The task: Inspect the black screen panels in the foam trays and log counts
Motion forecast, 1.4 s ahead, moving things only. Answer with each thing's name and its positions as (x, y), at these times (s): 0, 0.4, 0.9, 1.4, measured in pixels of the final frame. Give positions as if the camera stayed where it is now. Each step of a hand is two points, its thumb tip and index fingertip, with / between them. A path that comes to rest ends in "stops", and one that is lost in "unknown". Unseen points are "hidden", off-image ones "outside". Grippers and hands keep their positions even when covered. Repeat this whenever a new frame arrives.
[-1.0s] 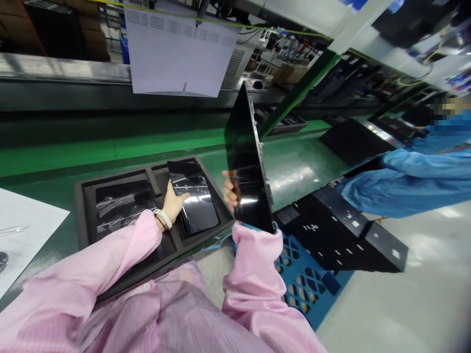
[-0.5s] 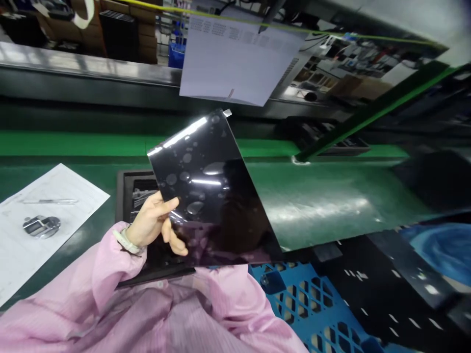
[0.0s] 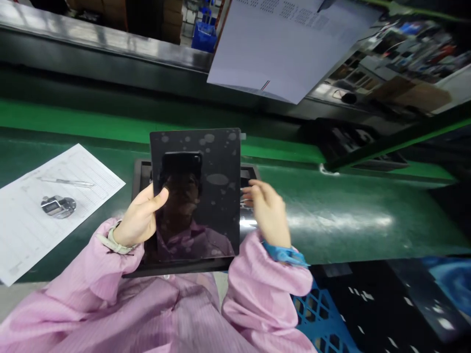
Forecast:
left hand: (172, 187)/(171, 181) (164, 181)/(177, 186) (179, 193)/(184, 195) (172, 191)/(179, 190)
right hand: (253, 177)/(245, 174) (234, 164)/(233, 160) (245, 165)/(247, 170) (244, 170)/(247, 176)

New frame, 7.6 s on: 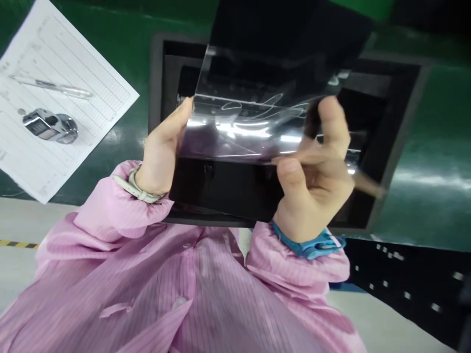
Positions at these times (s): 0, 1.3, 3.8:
black screen panel: (265, 93) (261, 95) outside
left hand: (179, 100)/(218, 99) (157, 83)/(225, 102) unknown
right hand: (283, 162)/(272, 165) (268, 176)/(300, 136) outside

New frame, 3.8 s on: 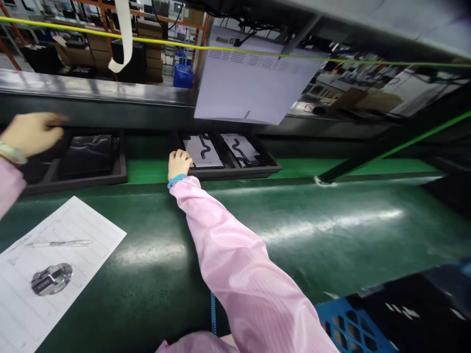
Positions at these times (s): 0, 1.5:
black foam tray: (224, 154) (235, 170)
right hand: (175, 161)/(176, 152) (207, 206)/(204, 186)

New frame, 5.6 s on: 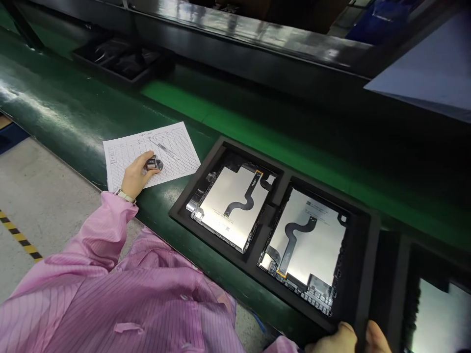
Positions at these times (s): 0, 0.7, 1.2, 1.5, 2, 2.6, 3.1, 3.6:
black screen panel: hidden (233, 200) (233, 200) (234, 192) (243, 194) (243, 186) (256, 197) (253, 197)
left hand: (158, 170)/(153, 154) (159, 172)/(146, 146) (202, 196)/(212, 178) (210, 196)/(216, 179) (210, 192)/(211, 179) (227, 185)/(232, 174) (225, 205)/(229, 189) (226, 214)/(218, 204)

